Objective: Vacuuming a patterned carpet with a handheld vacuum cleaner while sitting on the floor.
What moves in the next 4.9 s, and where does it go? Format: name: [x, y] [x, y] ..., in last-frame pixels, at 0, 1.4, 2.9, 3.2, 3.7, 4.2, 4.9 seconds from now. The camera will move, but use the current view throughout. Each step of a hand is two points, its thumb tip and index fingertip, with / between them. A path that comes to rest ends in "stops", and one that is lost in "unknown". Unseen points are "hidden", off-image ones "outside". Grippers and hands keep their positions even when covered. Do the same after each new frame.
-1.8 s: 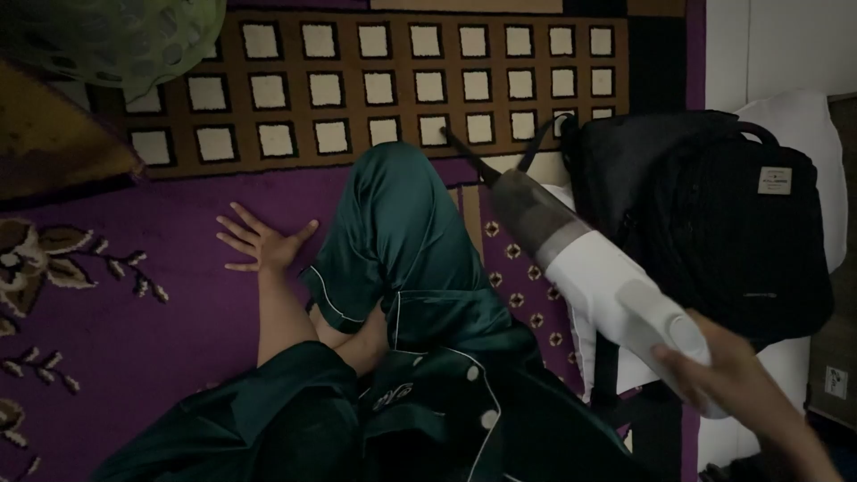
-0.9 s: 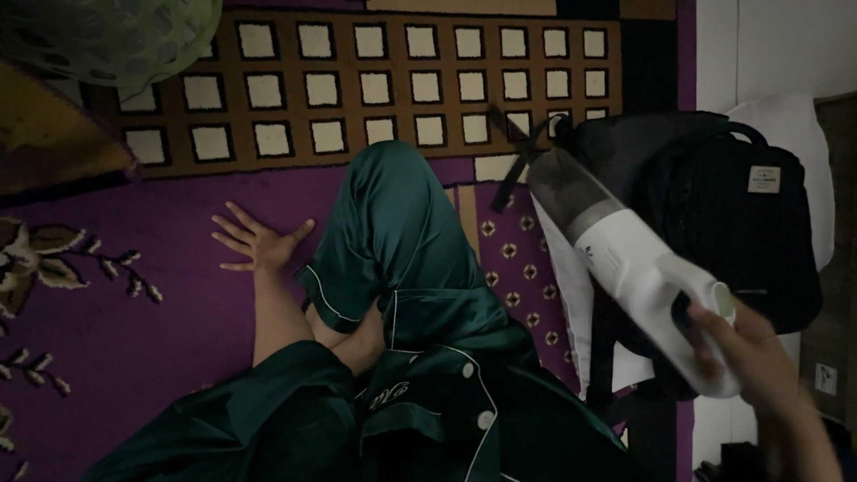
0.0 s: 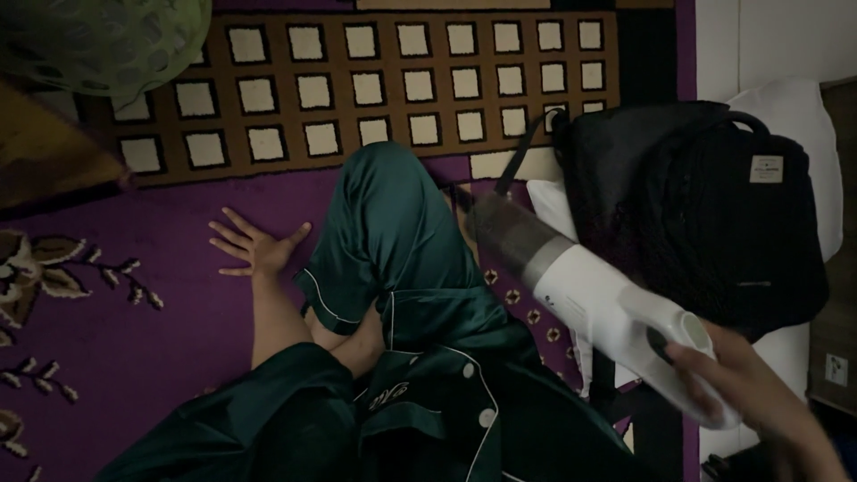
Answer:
white handheld vacuum cleaner: [583, 288] [605, 257] [607, 239] [596, 255] [605, 248] [594, 243] [551, 202]
right hand: [672, 349]/[675, 348] [697, 310]/[712, 328] [688, 293]/[694, 313] [675, 305]/[680, 315] [685, 300]/[693, 322] [679, 291]/[689, 316] [621, 255]/[616, 255]

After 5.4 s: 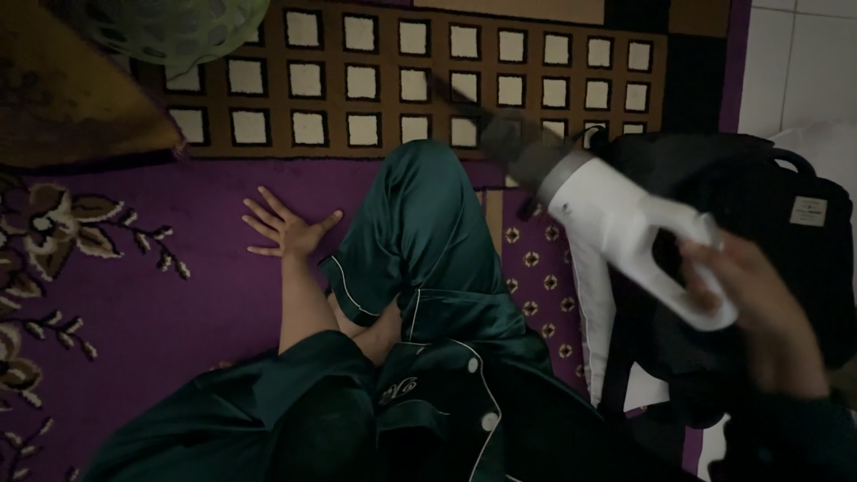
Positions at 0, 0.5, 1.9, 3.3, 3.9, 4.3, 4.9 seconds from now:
white handheld vacuum cleaner: [596, 201] [694, 193] [767, 65] [754, 80] [747, 108] [728, 154] [730, 74]
left hand: [344, 214]/[256, 192] [338, 215]/[252, 192] [507, 205]/[473, 129] stops
right hand: [682, 247]/[684, 259] [771, 241]/[759, 255] outside/[853, 72] [848, 93]/[837, 90] [850, 131]/[835, 122] [838, 190]/[826, 180] [768, 141]/[793, 99]

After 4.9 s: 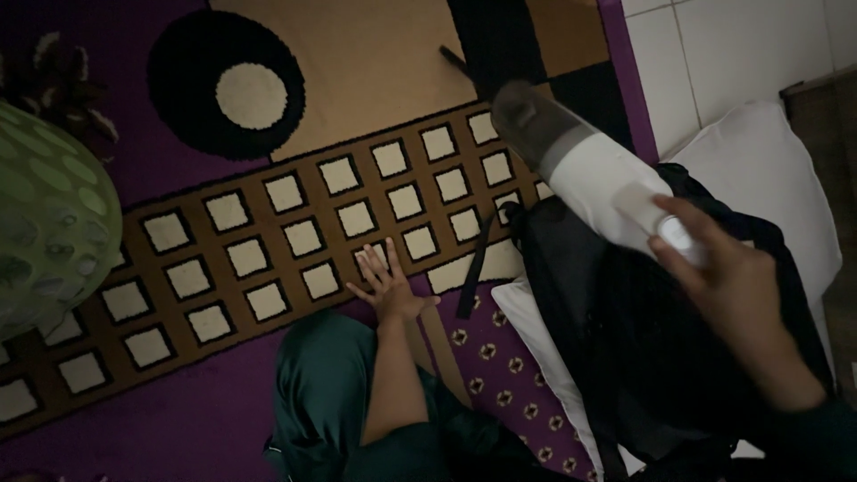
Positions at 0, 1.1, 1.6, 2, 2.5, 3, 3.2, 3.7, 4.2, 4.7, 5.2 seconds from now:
white handheld vacuum cleaner: [592, 174] [643, 217] [649, 155] [674, 149] [679, 142] [704, 179] [694, 182] [727, 165] [627, 184] [680, 96] [637, 25]
right hand: [652, 242]/[661, 195] [748, 255]/[736, 272] [744, 188]/[733, 206] [772, 176]/[758, 191] [780, 166]/[761, 183] [827, 196]/[812, 213] [798, 212]/[790, 238] [845, 181]/[826, 211] [739, 208]/[721, 231] [748, 119]/[740, 130] [696, 37]/[693, 51]

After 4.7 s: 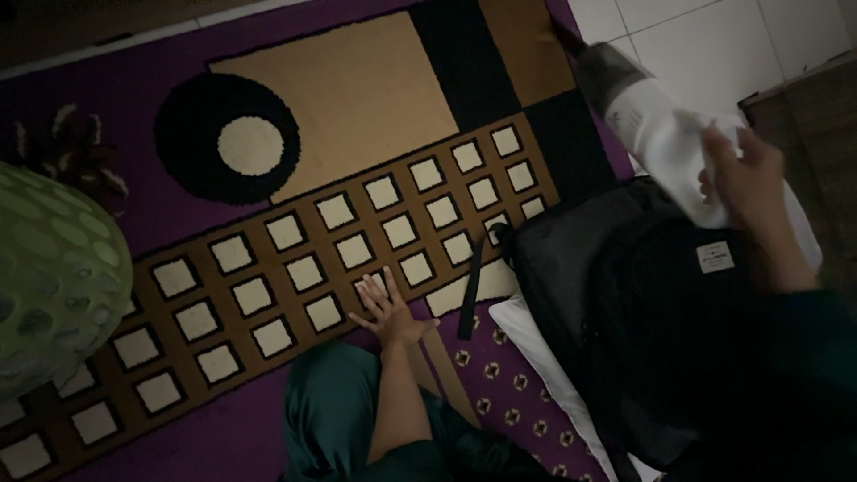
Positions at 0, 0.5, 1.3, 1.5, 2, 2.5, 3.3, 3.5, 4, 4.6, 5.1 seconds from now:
white handheld vacuum cleaner: [647, 116] [599, 57] [613, 53] [609, 52] [560, 78] [422, 156] [390, 158] [396, 196] [372, 117] [382, 157] [389, 136]
left hand: [446, 324]/[383, 268] [444, 325]/[382, 269] [443, 324]/[379, 270] [443, 324]/[380, 269] [441, 315]/[381, 267] [443, 306]/[387, 259] [264, 399]/[180, 405] [254, 432]/[167, 447] stops
right hand: [711, 133]/[705, 143] [653, 65]/[653, 76] [683, 53]/[674, 73] [667, 54]/[660, 71] [617, 100]/[621, 115] [485, 168]/[486, 156] [465, 162]/[469, 157] [471, 197]/[481, 187] [438, 99]/[455, 98] [455, 146]/[472, 133] [463, 124]/[483, 128]

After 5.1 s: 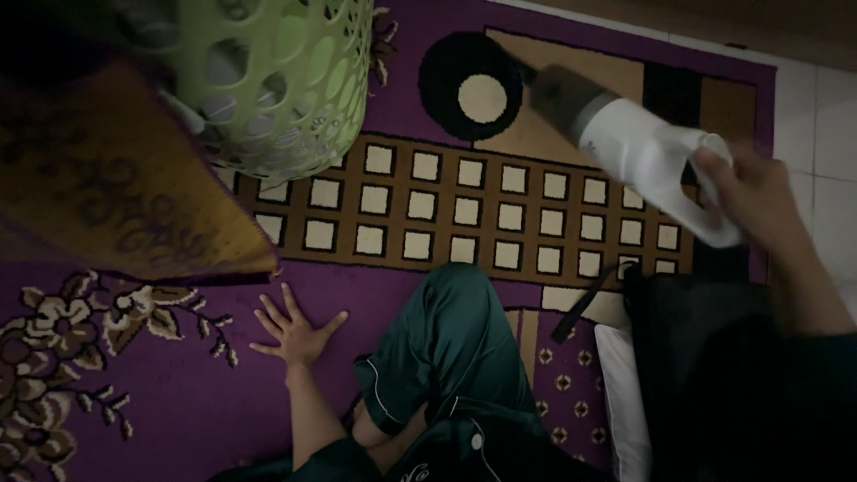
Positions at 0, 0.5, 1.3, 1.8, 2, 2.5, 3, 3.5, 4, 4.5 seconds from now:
white handheld vacuum cleaner: [624, 138] [629, 134] [581, 163] [581, 128] [580, 143] [578, 191] [547, 229] [426, 283] [288, 351] [300, 432]
left hand: [348, 316]/[278, 286] [349, 317]/[279, 288] [348, 317]/[277, 287] [348, 317]/[277, 288] [348, 316]/[277, 288] [348, 317]/[277, 287] [349, 310]/[285, 284] [286, 360]/[234, 359] [269, 404]/[253, 409] [301, 446]/[275, 442]
right hand: [709, 152]/[708, 167] [721, 136]/[718, 148] [662, 180]/[663, 174] [651, 143]/[654, 141] [662, 149]/[669, 143] [669, 206]/[671, 203] [630, 236]/[635, 234] [500, 287]/[500, 258] [335, 342]/[340, 314] [388, 418]/[357, 389]

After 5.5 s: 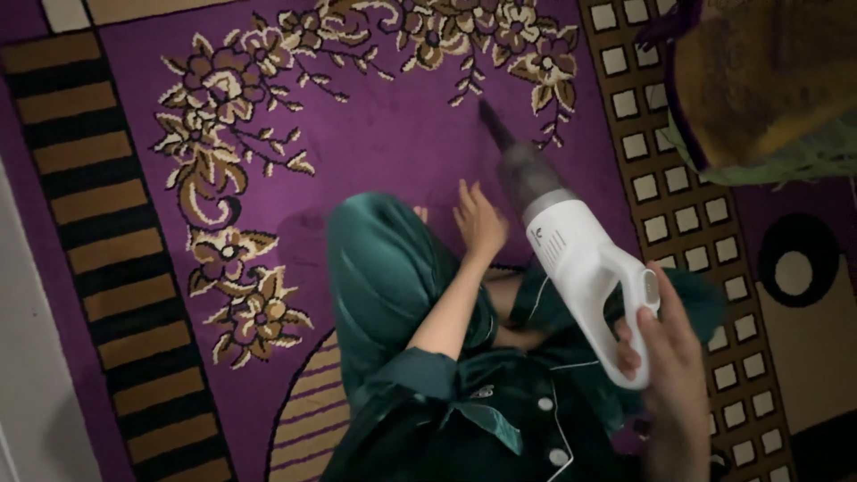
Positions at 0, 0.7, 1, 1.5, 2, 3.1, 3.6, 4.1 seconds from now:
white handheld vacuum cleaner: [569, 244] [569, 208] [542, 127] [555, 133] [540, 14] [579, 210] [526, 134] [502, 118]
left hand: [499, 214]/[474, 182] [492, 239]/[445, 171] [493, 237]/[448, 166] [480, 188]/[450, 160] [480, 187]/[451, 160] [468, 186]/[451, 161] stops
right hand: [638, 308]/[651, 266] [625, 277]/[641, 241] [585, 187]/[602, 155] [619, 184]/[624, 152] [617, 40]/[613, 22] [675, 243]/[658, 223] [603, 182]/[605, 147] [561, 171]/[575, 143]

